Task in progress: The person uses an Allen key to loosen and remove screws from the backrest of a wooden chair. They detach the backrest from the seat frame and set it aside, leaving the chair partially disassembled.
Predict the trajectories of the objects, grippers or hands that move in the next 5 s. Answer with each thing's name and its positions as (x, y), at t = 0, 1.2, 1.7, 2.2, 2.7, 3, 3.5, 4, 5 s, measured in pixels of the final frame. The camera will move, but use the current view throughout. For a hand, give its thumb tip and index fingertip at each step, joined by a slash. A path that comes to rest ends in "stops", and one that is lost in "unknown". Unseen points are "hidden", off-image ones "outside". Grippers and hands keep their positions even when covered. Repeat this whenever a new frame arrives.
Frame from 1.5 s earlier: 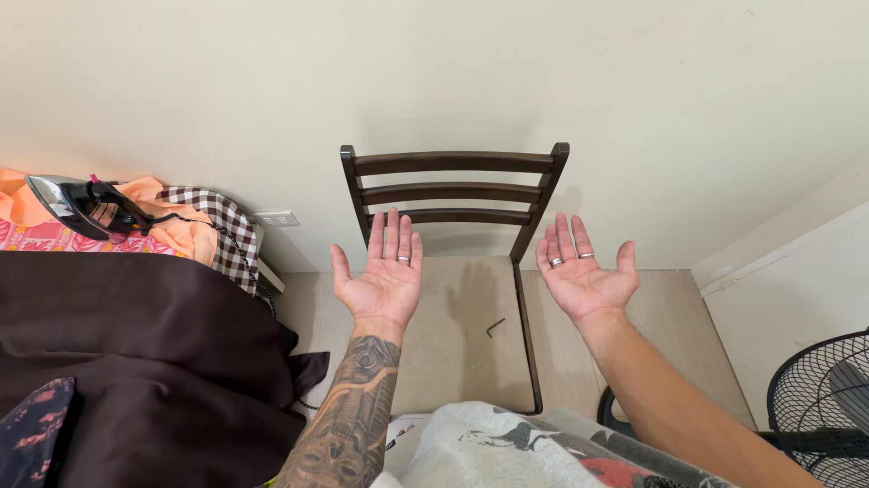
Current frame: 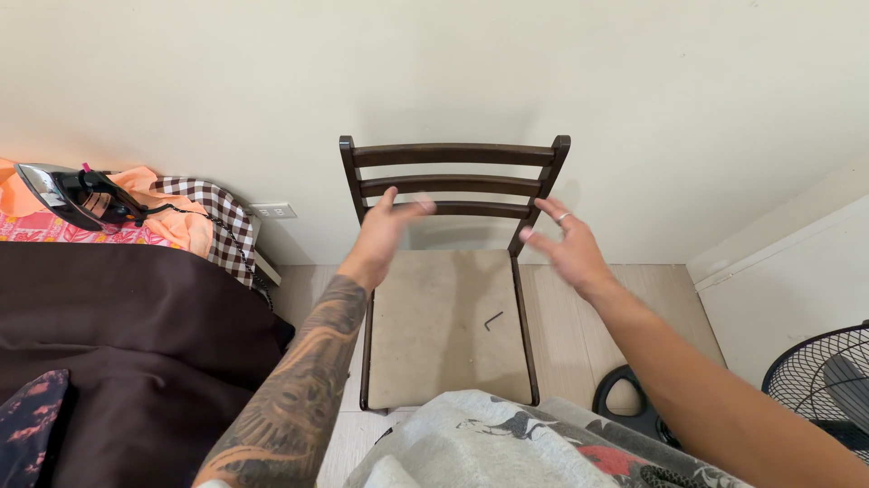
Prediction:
black Allen key: (492, 320) (507, 289) (509, 270) (483, 242) (530, 219) (589, 194) (577, 176) (534, 185) (529, 185)
left hand: (430, 202)/(420, 193) (377, 241)/(395, 244) (389, 254)/(406, 257) (383, 227)/(449, 213) (390, 212)/(456, 212) (412, 180)/(463, 183) (487, 164)/(493, 190) (498, 162)/(498, 180) (497, 165)/(494, 173)
right hand: (524, 233)/(537, 201) (510, 278)/(521, 272) (501, 280)/(512, 283) (508, 218)/(477, 215) (535, 205)/(520, 193) (596, 186)/(586, 179) (577, 175)/(567, 171) (549, 188)/(540, 185) (547, 183)/(538, 183)

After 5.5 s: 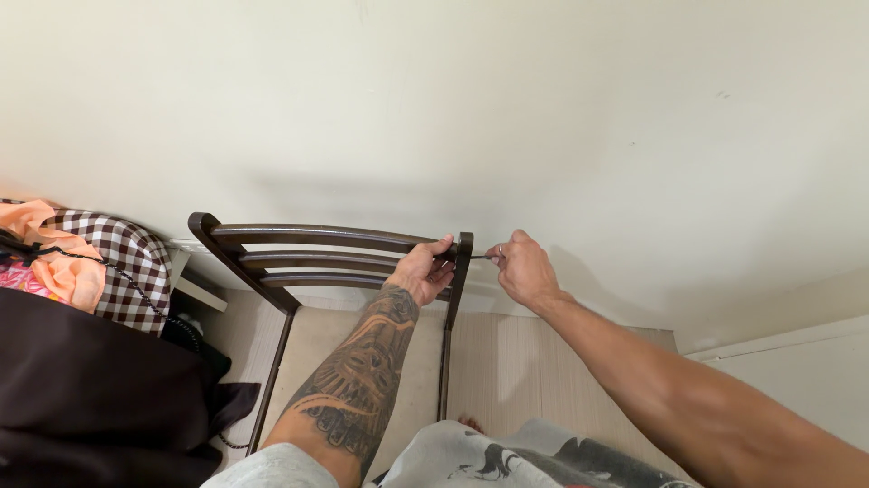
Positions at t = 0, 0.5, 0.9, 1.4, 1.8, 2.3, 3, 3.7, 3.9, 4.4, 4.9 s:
right hand: (500, 259)/(490, 257) (496, 263)/(487, 257) (495, 258)/(485, 253) (491, 255)/(490, 250) (495, 260)/(482, 244) (486, 256)/(483, 251) (482, 258)/(479, 252) stops

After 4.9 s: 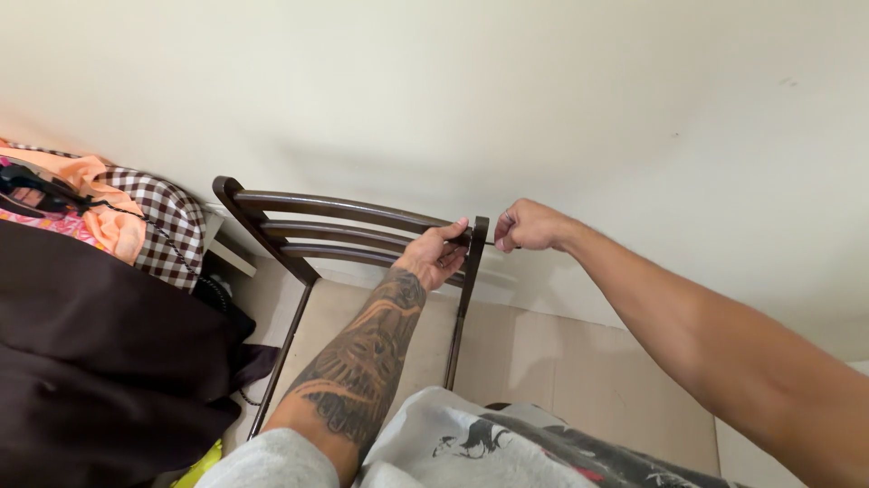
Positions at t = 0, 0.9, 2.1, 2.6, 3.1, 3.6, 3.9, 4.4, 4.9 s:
left hand: (465, 218)/(462, 232) (463, 218)/(461, 229) (461, 212)/(461, 225) (462, 202)/(415, 192) (482, 232)/(490, 220) (488, 222)/(481, 226) (500, 215)/(485, 225) (518, 217)/(494, 223) (514, 221)/(497, 226)

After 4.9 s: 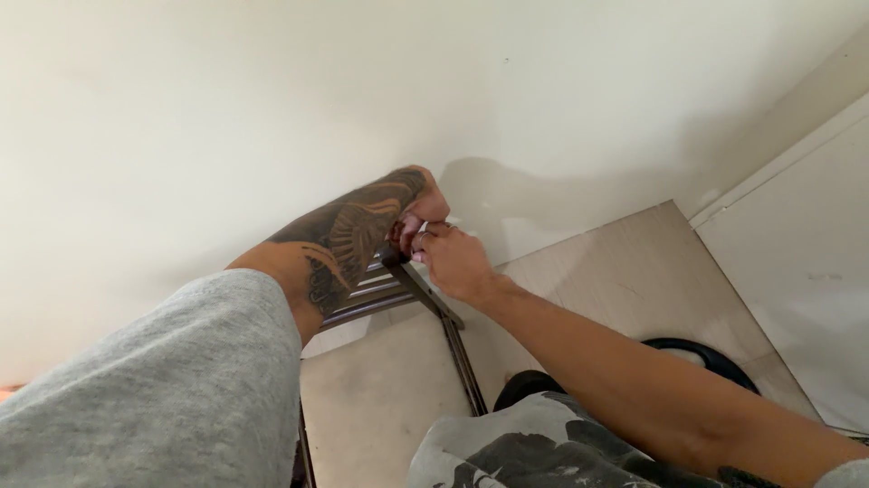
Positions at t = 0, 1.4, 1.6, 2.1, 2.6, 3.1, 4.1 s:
black Allen key: (414, 253) hidden hidden (414, 255) (429, 247) (403, 202) (307, 449)
left hand: (435, 226)/(421, 238) (458, 233)/(438, 239) (458, 231)/(438, 237) (457, 233)/(426, 259) (459, 219)/(429, 253) (377, 171)/(394, 170) (284, 424)/(303, 412)
right hand: (419, 254)/(423, 250) (416, 251)/(421, 251) (418, 249)/(421, 250) (417, 258)/(419, 252) (436, 249)/(437, 248) (442, 196)/(433, 199) (402, 257)/(399, 251)

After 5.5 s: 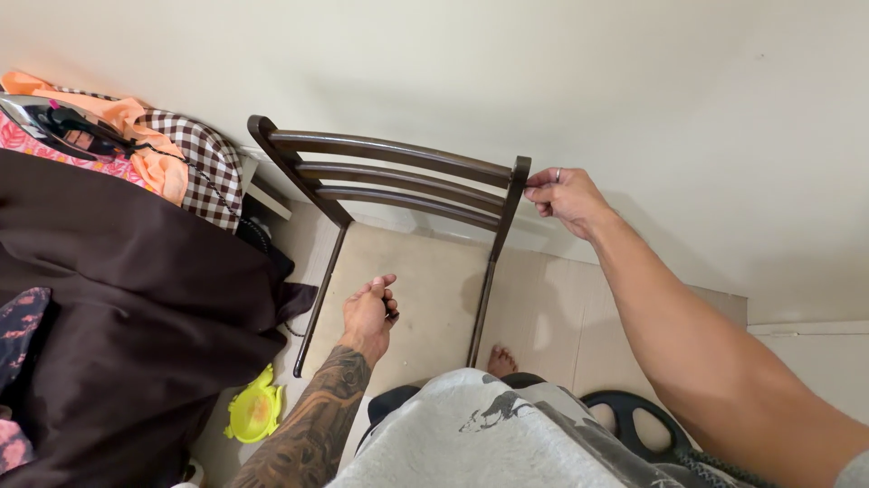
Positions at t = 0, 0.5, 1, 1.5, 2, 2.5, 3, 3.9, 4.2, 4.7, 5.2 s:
black Allen key: (388, 310) (401, 306) (414, 303) (430, 295) (510, 260) (510, 237) stops
black screw: (525, 188) (519, 188) (490, 267) (436, 293) (442, 291) (449, 288) (457, 284) stops
left hand: (380, 279)/(395, 278) (395, 282)/(409, 282) (409, 284)/(422, 279) (418, 278)/(423, 273) (473, 256)/(477, 256) (469, 216)/(475, 223) (477, 218)/(480, 223) (478, 212)/(480, 218) (479, 212)/(481, 219) (475, 214)/(478, 219) (476, 238)/(487, 237)
right hand: (530, 189)/(528, 188) (525, 190)/(523, 193) (498, 274)/(498, 273) (449, 293)/(460, 286) (518, 264)/(518, 263) (522, 241)/(520, 241) (523, 235)/(523, 234) (521, 232)/(512, 234) (518, 235)/(516, 233) (514, 237)/(512, 232) (508, 233)/(508, 234)

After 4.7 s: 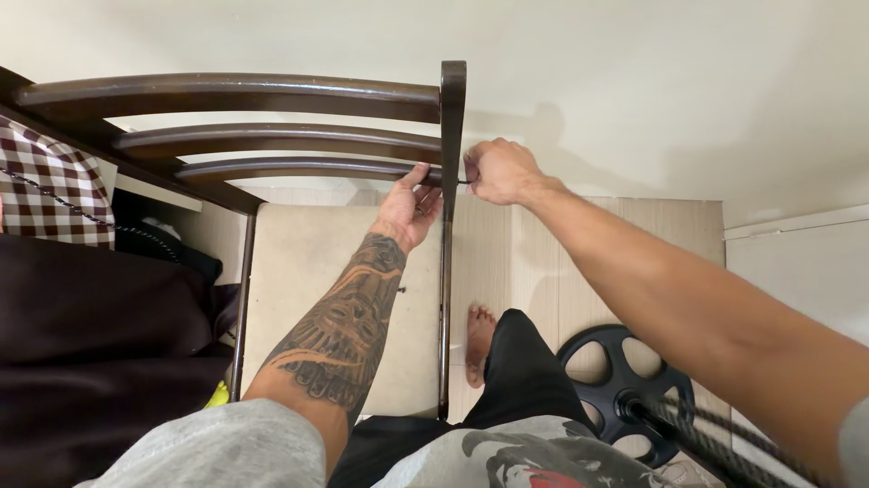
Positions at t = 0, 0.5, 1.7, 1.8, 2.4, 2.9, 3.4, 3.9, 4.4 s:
black Allen key: (464, 182) (472, 182) (474, 187) hidden hidden hidden (492, 209) stops
left hand: (421, 164)/(427, 172) (429, 196)/(443, 193) (439, 160)/(457, 154) (436, 158)/(457, 145) (432, 165)/(454, 164) (423, 177)/(445, 188) (410, 170)/(429, 178) (411, 167)/(429, 176) (403, 157)/(426, 166)
right hand: (477, 187)/(474, 181) (468, 183)/(468, 184) (472, 170)/(464, 175) (475, 172)/(468, 176) (467, 170)/(466, 167) (473, 175)/(459, 167) (479, 169)/(469, 169) (466, 181)/(468, 187) (462, 176)/(463, 184)

